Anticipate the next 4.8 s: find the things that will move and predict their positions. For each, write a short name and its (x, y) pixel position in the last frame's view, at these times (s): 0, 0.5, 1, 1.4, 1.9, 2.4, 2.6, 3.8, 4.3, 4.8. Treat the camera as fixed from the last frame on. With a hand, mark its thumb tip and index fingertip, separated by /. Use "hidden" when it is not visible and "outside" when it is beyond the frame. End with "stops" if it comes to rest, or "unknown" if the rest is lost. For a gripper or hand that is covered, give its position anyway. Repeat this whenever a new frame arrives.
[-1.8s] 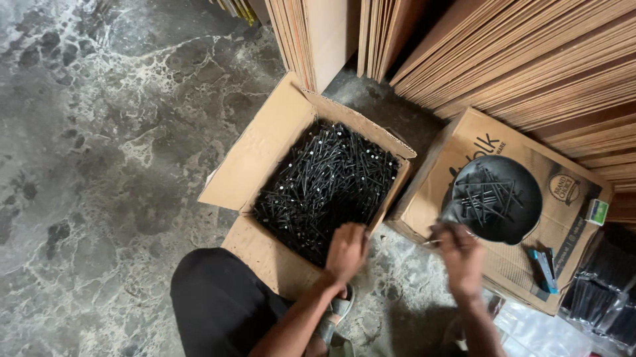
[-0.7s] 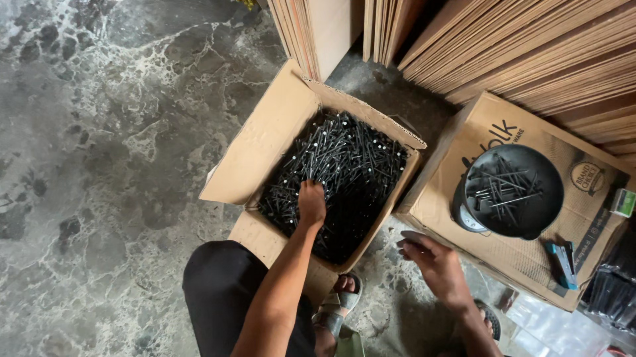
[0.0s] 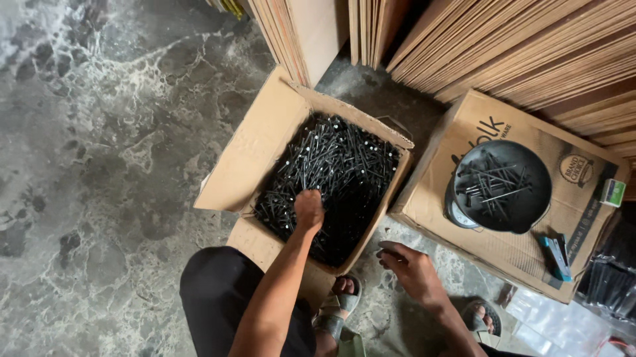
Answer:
small bunch of black nails: hidden hidden (321, 198) (407, 233) (472, 225) hidden hidden hidden hidden hidden
left hand: (314, 197)/(316, 201) (309, 204)/(312, 206) (325, 203)/(325, 205) (403, 243)/(407, 225) (373, 205)/(369, 197) (330, 221)/(332, 217) (330, 224)/(332, 218) (349, 231)/(344, 225) (344, 228)/(342, 226) (345, 222)/(343, 225)
right hand: (384, 258)/(379, 245) (387, 256)/(383, 248) (390, 255)/(383, 244) (414, 234)/(406, 230) (484, 226)/(477, 219) (488, 217)/(494, 208) (456, 229)/(459, 218) (420, 250)/(415, 237) stops

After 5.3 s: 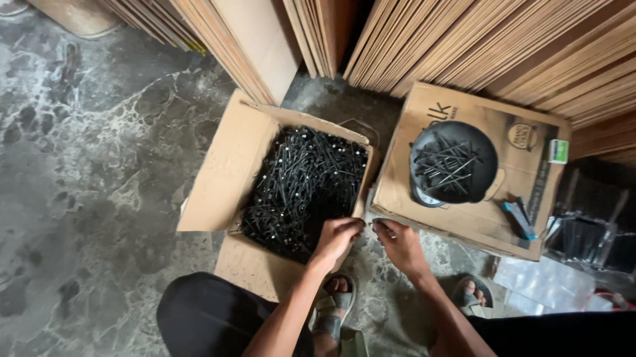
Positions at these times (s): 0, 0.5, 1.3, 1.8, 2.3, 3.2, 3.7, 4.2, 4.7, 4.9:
small bunch of black nails: (362, 225) (431, 201) hidden hidden hidden hidden hidden hidden hidden hidden
small bunch of black nails: hidden hidden hidden hidden hidden hidden (285, 192) (297, 205) (348, 220) (365, 208)
left hand: (359, 225)/(362, 224) (382, 218)/(383, 217) (315, 224)/(317, 226) (277, 194)/(277, 195) (283, 184)/(280, 187) (283, 184)/(284, 191) (285, 182)/(282, 187) (299, 201)/(305, 205) (345, 209)/(349, 216) (355, 218)/(359, 225)
right hand: (376, 226)/(375, 222) (431, 203)/(426, 202) (379, 228)/(378, 215) (343, 257)/(337, 242) (344, 252)/(339, 241) (347, 252)/(343, 242) (348, 249)/(345, 239) (347, 249)/(345, 245) (349, 233)/(350, 226) (363, 214)/(362, 214)

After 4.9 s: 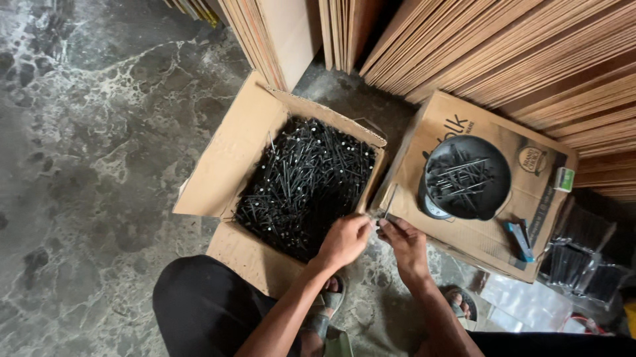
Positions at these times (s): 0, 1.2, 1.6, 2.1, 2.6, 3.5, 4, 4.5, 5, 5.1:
small bunch of black nails: hidden hidden hidden hidden hidden hidden (303, 199) (408, 218) (431, 211) (435, 209)
left hand: (370, 223)/(371, 231) (295, 220)/(293, 213) (293, 216)/(294, 215) (296, 218)/(296, 219) (296, 217)/(297, 218) (300, 210)/(296, 208) (311, 206)/(309, 206) (403, 233)/(416, 230) (415, 241)/(429, 236) (424, 245)/(437, 234)
right hand: (379, 221)/(377, 220) (374, 232)/(373, 225) (368, 238)/(363, 230) (369, 239)/(364, 231) (372, 242)/(366, 232) (370, 242)/(363, 232) (368, 244)/(363, 236) (410, 239)/(410, 231) (432, 215)/(417, 212) (437, 216)/(435, 212)

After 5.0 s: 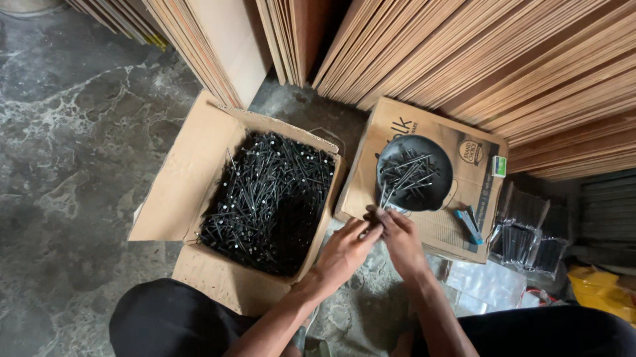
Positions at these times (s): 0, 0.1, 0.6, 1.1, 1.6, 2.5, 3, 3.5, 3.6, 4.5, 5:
small bunch of black nails: hidden hidden hidden hidden hidden hidden hidden (302, 191) (339, 217) (417, 187) hidden
left hand: (370, 235)/(380, 228) (378, 238)/(387, 225) (292, 234)/(290, 236) (269, 234)/(261, 225) (262, 238)/(260, 231) (264, 213)/(261, 215) (265, 225)/(264, 221) (308, 207)/(314, 203) (332, 223)/(342, 220) (289, 238)/(290, 234) (268, 224)/(266, 217)
right hand: (384, 209)/(371, 208) (389, 210)/(388, 206) (412, 200)/(414, 188) (364, 219)/(362, 209) (344, 233)/(340, 222) (342, 239)/(336, 227) (344, 240)/(338, 229) (345, 232)/(338, 229) (351, 221)/(338, 228) (417, 200)/(416, 192) (362, 223)/(357, 213)

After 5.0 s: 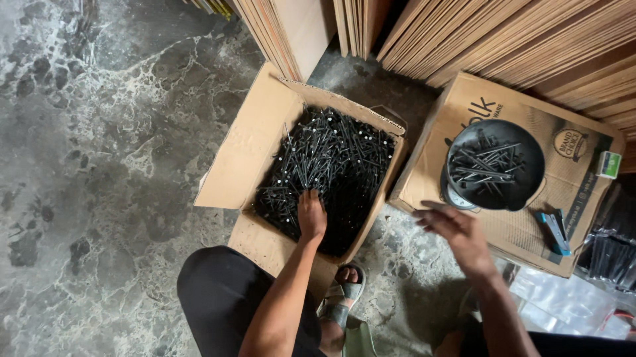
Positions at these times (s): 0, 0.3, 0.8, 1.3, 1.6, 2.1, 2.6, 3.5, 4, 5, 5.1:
small bunch of black nails: hidden hidden hidden (352, 176) (423, 213) (503, 195) hidden hidden hidden hidden hidden
small bunch of black nails: hidden hidden hidden hidden hidden hidden hidden hidden (345, 200) (488, 190) (501, 188)
left hand: (320, 203)/(318, 196) (322, 194)/(318, 184) (322, 192)/(319, 189) (357, 185)/(357, 179) (431, 237)/(444, 232) (363, 223)/(365, 215) (325, 218)/(330, 212) (340, 190)/(344, 191) (347, 205)/(343, 209) (347, 220)/(353, 206) (328, 213)/(335, 203)
right hand: (426, 216)/(422, 204) (402, 229)/(396, 216) (397, 232)/(389, 219) (398, 233)/(393, 223) (429, 220)/(414, 220) (489, 208)/(492, 203) (487, 205)/(486, 192) (391, 243)/(385, 233) (392, 237)/(388, 229) (473, 199)/(471, 197) (485, 200)/(487, 195)

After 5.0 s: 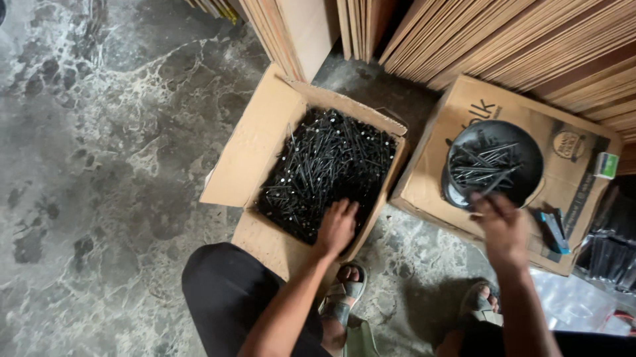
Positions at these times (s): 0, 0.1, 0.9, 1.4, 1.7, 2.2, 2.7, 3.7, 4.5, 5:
small bunch of black nails: hidden hidden hidden (330, 177) (362, 180) (416, 207) (487, 189) hidden hidden hidden
left hand: (350, 217)/(356, 203) (332, 210)/(339, 200) (316, 197)/(323, 191) (336, 185)/(333, 179) (366, 192)/(367, 185) (410, 230)/(419, 229) (351, 210)/(352, 199) (333, 205)/(334, 199) (336, 203)/(338, 204) (357, 200)/(356, 201)
right hand: (475, 195)/(473, 194) (486, 196)/(489, 191) (469, 199)/(471, 183) (406, 224)/(403, 211) (401, 222)/(396, 213) (416, 212)/(408, 215) (471, 198)/(473, 193) (385, 230)/(383, 219) (388, 233)/(383, 224) (382, 232)/(380, 220)

